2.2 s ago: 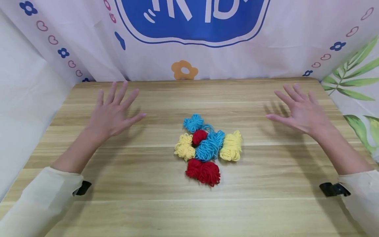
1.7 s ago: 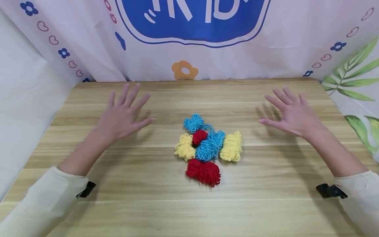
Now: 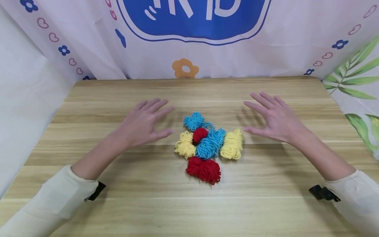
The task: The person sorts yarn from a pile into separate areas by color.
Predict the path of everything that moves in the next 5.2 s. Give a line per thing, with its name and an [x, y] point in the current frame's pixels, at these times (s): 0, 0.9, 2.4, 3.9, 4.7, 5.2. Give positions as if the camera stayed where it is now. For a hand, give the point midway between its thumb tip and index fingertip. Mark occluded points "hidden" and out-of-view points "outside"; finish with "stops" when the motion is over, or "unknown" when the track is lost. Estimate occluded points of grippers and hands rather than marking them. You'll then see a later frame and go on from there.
small yellow yarn bundle: [185, 145] [185, 145] [185, 145] [185, 145] [181, 141] [178, 137]
left hand: [169, 120] [177, 128] [184, 139] [182, 145] [177, 140] [175, 135]
right hand: [240, 117] [236, 120] [230, 129] [233, 138] stops

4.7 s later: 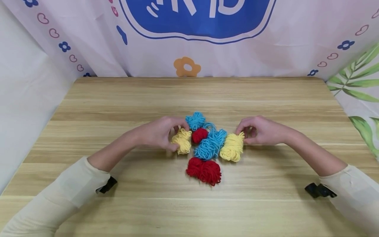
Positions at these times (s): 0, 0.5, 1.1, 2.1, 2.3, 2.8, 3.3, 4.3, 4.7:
small yellow yarn bundle: [182, 141] [179, 137] [177, 131] [167, 120] [165, 119] [161, 116] [155, 112] [142, 105] [135, 103]
large yellow yarn bundle: [233, 147] [233, 147] [232, 147] [232, 148] [233, 148] [233, 147] [235, 147] [235, 138] [233, 135]
left hand: [179, 140] [176, 135] [173, 130] [162, 119] [160, 118] [156, 115] [150, 110] [138, 103] [130, 102]
right hand: [235, 140] [235, 140] [235, 140] [235, 140] [235, 140] [236, 138] [238, 137] [240, 131] [238, 128]

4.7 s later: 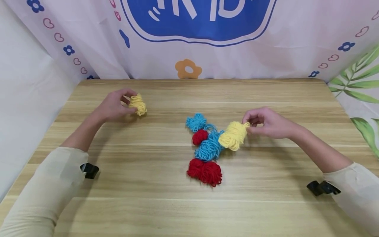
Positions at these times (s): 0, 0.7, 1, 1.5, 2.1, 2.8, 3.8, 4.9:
small yellow yarn bundle: [137, 105] [126, 105] [122, 107] [122, 108] [123, 108] [123, 108] [128, 105] [128, 105]
large yellow yarn bundle: [234, 136] [228, 124] [226, 122] [221, 118] [210, 114] [197, 111] [181, 109] [167, 106]
left hand: [133, 104] [121, 105] [117, 106] [117, 107] [119, 107] [118, 108] [115, 109] [114, 109]
right hand: [239, 130] [236, 121] [234, 120] [230, 117] [219, 113] [206, 111] [190, 108] [175, 106]

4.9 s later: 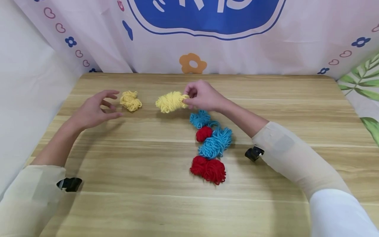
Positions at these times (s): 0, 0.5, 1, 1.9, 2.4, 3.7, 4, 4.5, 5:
large yellow yarn bundle: [171, 102] [169, 100] [165, 100] [157, 96] [155, 95] [147, 91] [147, 91] [146, 92] [145, 94]
left hand: [117, 104] [118, 106] [120, 109] [124, 112] [127, 114] [131, 116] stops
right hand: [179, 101] [176, 99] [171, 98] [161, 96] [159, 95] [151, 90] [151, 90] [148, 92] [147, 95]

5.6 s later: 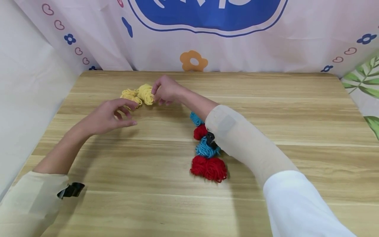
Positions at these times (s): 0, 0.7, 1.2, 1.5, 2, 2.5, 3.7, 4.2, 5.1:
left hand: [133, 116] [133, 116] [137, 117] [140, 117] [148, 116] [155, 114] [172, 113] [177, 113] [188, 112]
right hand: [149, 98] [148, 101] [151, 100] [156, 100] [168, 101] [179, 104] [201, 106] [207, 109] [218, 116]

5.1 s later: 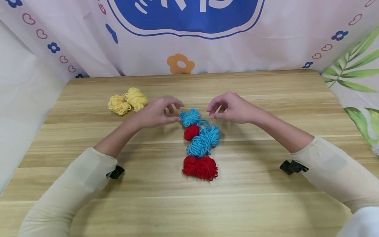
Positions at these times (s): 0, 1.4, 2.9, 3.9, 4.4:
left hand: [176, 114] [183, 118] [184, 118] stops
right hand: [205, 116] [213, 126] [209, 137] stops

